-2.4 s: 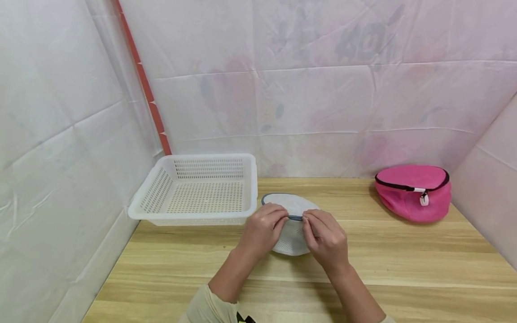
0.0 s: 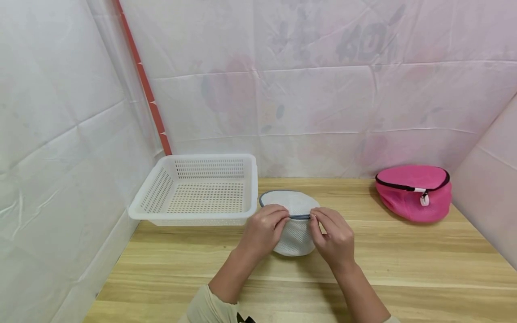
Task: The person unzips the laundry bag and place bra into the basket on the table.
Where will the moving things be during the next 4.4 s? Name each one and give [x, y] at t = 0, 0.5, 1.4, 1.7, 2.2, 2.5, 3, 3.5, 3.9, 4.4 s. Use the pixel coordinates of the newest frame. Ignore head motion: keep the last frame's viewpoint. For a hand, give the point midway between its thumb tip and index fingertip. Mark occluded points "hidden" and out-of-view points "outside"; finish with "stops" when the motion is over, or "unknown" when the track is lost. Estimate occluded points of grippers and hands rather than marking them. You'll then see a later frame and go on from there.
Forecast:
right hand: [322, 217] [317, 218] [315, 220] [319, 218] [320, 217] [314, 220] [307, 222] [312, 221] [319, 217] [327, 214]

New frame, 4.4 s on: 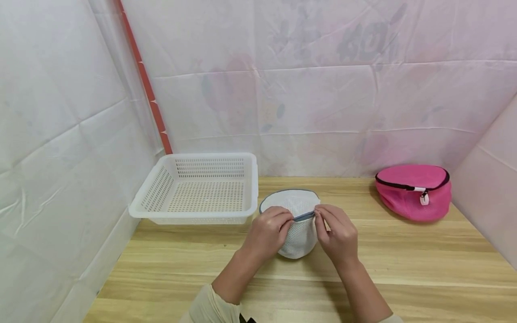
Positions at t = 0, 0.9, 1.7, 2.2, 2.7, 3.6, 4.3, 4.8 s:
black bra: hidden hidden hidden hidden hidden [302, 225] [302, 225] [311, 234]
left hand: [302, 223] [304, 224] [305, 225] [303, 224] [305, 224] [312, 244] [305, 226] [321, 238]
right hand: [327, 213] [331, 209] [331, 209] [325, 209] [316, 218] [345, 206] [330, 213] [334, 210]

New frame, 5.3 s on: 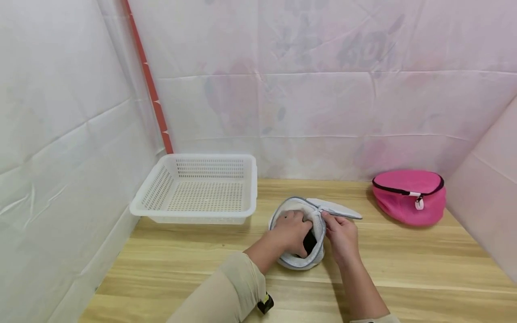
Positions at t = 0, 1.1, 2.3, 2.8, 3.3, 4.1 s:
white mesh laundry bag: [299, 234] [301, 234] [298, 229] [298, 229] [296, 228] [292, 191]
black bra: [309, 241] [306, 203] [236, 191] [237, 203] [237, 202] [241, 203]
left hand: [318, 243] [321, 204] [241, 197] [243, 204] [243, 203] [247, 192]
right hand: [331, 214] [336, 216] [336, 217] [335, 217] [332, 218] [323, 176]

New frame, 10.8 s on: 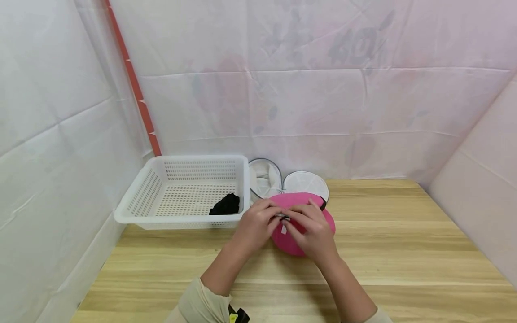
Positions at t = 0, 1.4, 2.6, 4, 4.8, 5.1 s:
right hand: [291, 221] [298, 216] [304, 213] [306, 214] [300, 216] [297, 217]

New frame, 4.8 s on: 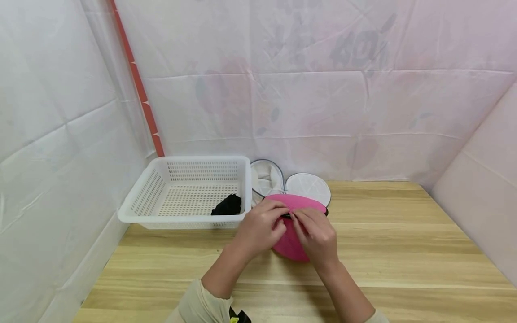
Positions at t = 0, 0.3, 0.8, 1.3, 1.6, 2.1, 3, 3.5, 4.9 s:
right hand: [300, 216] [298, 218] [302, 218] [309, 214] [304, 216] [300, 218] [308, 215] [307, 214] [313, 212]

